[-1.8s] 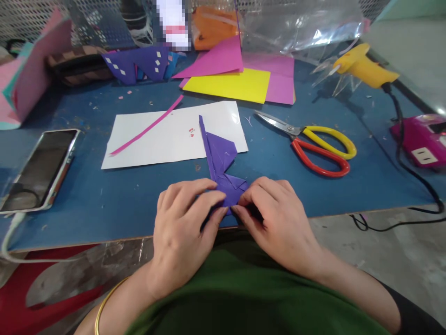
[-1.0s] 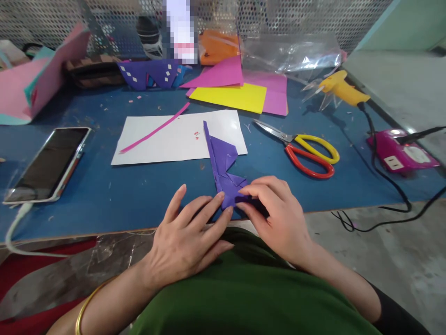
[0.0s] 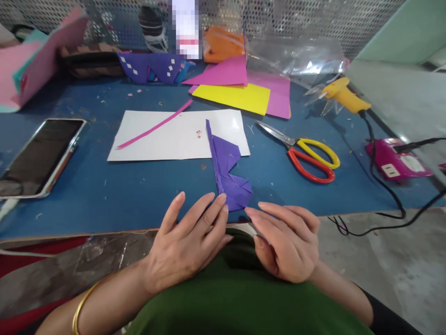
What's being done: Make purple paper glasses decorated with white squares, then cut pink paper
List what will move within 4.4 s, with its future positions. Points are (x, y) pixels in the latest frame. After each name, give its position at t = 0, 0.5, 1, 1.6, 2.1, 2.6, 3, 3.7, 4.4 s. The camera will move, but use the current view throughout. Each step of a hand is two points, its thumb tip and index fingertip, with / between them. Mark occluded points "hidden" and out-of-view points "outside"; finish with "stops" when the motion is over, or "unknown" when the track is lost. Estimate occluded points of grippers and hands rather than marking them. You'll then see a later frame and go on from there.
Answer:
plain purple paper glasses: (226, 177) (226, 175) (227, 175) (224, 174) (224, 176) (225, 177) (227, 176) (228, 209) (237, 203)
left hand: (225, 230)/(230, 210) (225, 230)/(231, 210) (230, 231)/(232, 212) (224, 228)/(226, 212) (221, 229)/(226, 207) (222, 224)/(216, 203) (220, 209)/(224, 211) (150, 266)/(159, 265) (198, 222)/(202, 218)
right hand: (257, 234)/(247, 221) (244, 229)/(236, 219) (272, 227)/(263, 214) (241, 229)/(237, 214) (232, 232)/(227, 210) (254, 216)/(252, 200) (240, 208)/(237, 212) (266, 167)/(243, 155) (268, 243)/(250, 240)

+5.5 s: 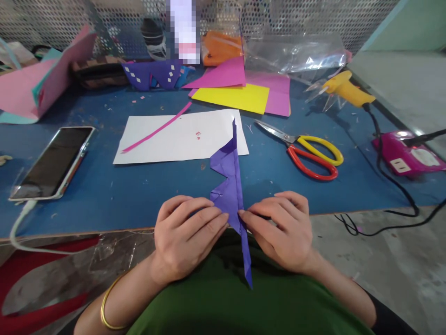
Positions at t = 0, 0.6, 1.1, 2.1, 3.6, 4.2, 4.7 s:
plain purple paper glasses: (230, 197) (229, 187) (229, 187) (228, 176) (229, 178) (231, 176) (233, 177)
left hand: (223, 218)/(229, 218) (221, 212)/(224, 212) (224, 210)/(228, 215) (223, 205)/(223, 209) (219, 209)/(225, 206) (227, 226)/(232, 209) (219, 210)/(223, 207)
right hand: (250, 214)/(241, 217) (250, 211)/(243, 210) (247, 213)/(244, 213) (244, 206)/(248, 213) (245, 204)/(248, 198) (252, 213)/(242, 205) (249, 207)/(247, 204)

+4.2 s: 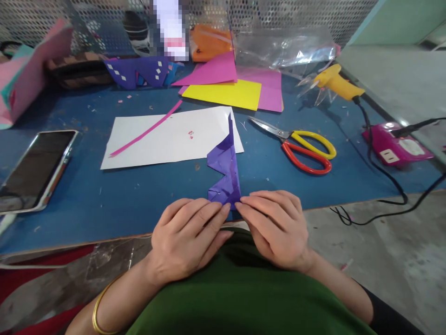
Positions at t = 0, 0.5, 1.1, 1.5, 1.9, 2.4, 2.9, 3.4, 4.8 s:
plain purple paper glasses: (227, 176) (229, 176) (229, 179) (229, 188) (229, 189) (228, 185) (228, 182) (227, 175) (227, 173)
left hand: (225, 226)/(229, 209) (216, 211)/(220, 208) (220, 207)/(224, 211) (221, 215)/(228, 213) (222, 215)/(230, 218) (223, 212)/(229, 214) (223, 211)/(228, 213) (223, 206)/(223, 210) (222, 206)/(222, 211)
right hand: (250, 212)/(240, 205) (246, 206)/(245, 203) (247, 206)/(242, 207) (253, 216)/(244, 223) (250, 217)/(242, 219) (251, 211)/(243, 210) (249, 211)/(244, 211) (244, 204)/(249, 209) (241, 204)/(253, 210)

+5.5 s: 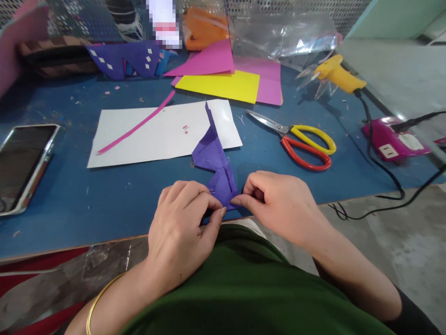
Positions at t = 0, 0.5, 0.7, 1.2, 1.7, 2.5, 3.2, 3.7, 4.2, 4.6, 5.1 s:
plain purple paper glasses: (218, 170) (218, 169) (218, 170) (218, 173) (218, 171) (218, 171) (217, 173) (218, 171) (220, 173) (200, 162) (209, 177)
left hand: (217, 204)/(218, 211) (224, 221)/(234, 211) (227, 226)/(237, 217) (219, 231)/(229, 212) (220, 229)/(233, 214) (228, 229)/(234, 214) (220, 227)/(222, 217) (226, 229)/(218, 209) (209, 210)/(205, 217) (131, 162)/(157, 156) (162, 179)/(163, 161)
right hand: (235, 197)/(251, 200) (237, 194)/(253, 202) (251, 215)/(240, 205) (247, 227)/(233, 213) (251, 226)/(236, 213) (249, 222)/(235, 215) (243, 220)/(228, 211) (256, 225)/(241, 207) (262, 179)/(256, 159) (250, 137)/(238, 130) (254, 152)/(250, 146)

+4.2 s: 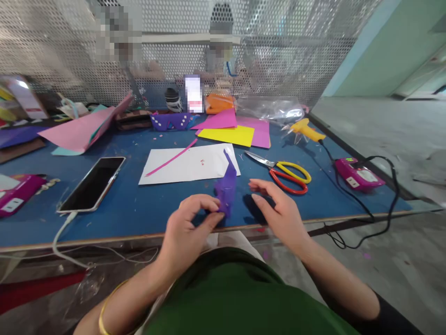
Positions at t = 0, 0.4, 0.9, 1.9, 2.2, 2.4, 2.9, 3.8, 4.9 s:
plain purple paper glasses: (226, 188) (214, 182) (218, 193) (220, 195) (219, 194) (218, 193) (218, 193) (218, 193) (222, 192)
yellow hot glue gun: (306, 130) (306, 130) (306, 130) (306, 130) (306, 130) (306, 130) (306, 130) (300, 127) (328, 132)
left hand: (218, 209)/(216, 214) (177, 179)/(189, 177) (190, 191)/(190, 181) (194, 190)/(199, 189) (184, 185)/(190, 179) (180, 185)/(185, 178) (168, 174)/(173, 171) (169, 159)/(173, 162) (223, 182)/(221, 177)
right hand: (254, 194)/(250, 182) (244, 167)/(239, 163) (249, 177)/(248, 174) (251, 183)/(244, 183) (254, 182)/(247, 179) (256, 182)/(249, 179) (265, 177)/(260, 174) (295, 140)/(301, 133) (302, 148)/(305, 140)

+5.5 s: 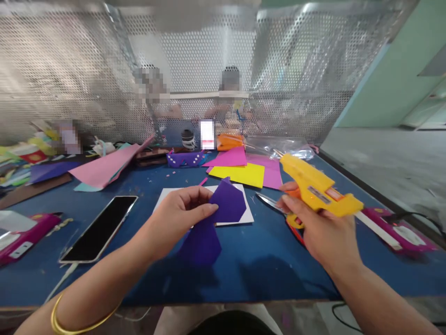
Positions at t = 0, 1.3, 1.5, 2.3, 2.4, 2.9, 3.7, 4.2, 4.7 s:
plain purple paper glasses: (215, 220) (204, 224) stops
yellow hot glue gun: (317, 188) (233, 216) (233, 216) (234, 219) stops
left hand: (222, 208)/(219, 208) (213, 204)/(216, 204) stops
right hand: (282, 195)/(285, 188) (238, 234)/(243, 228) (237, 236)/(243, 232) (235, 236)/(244, 235) stops

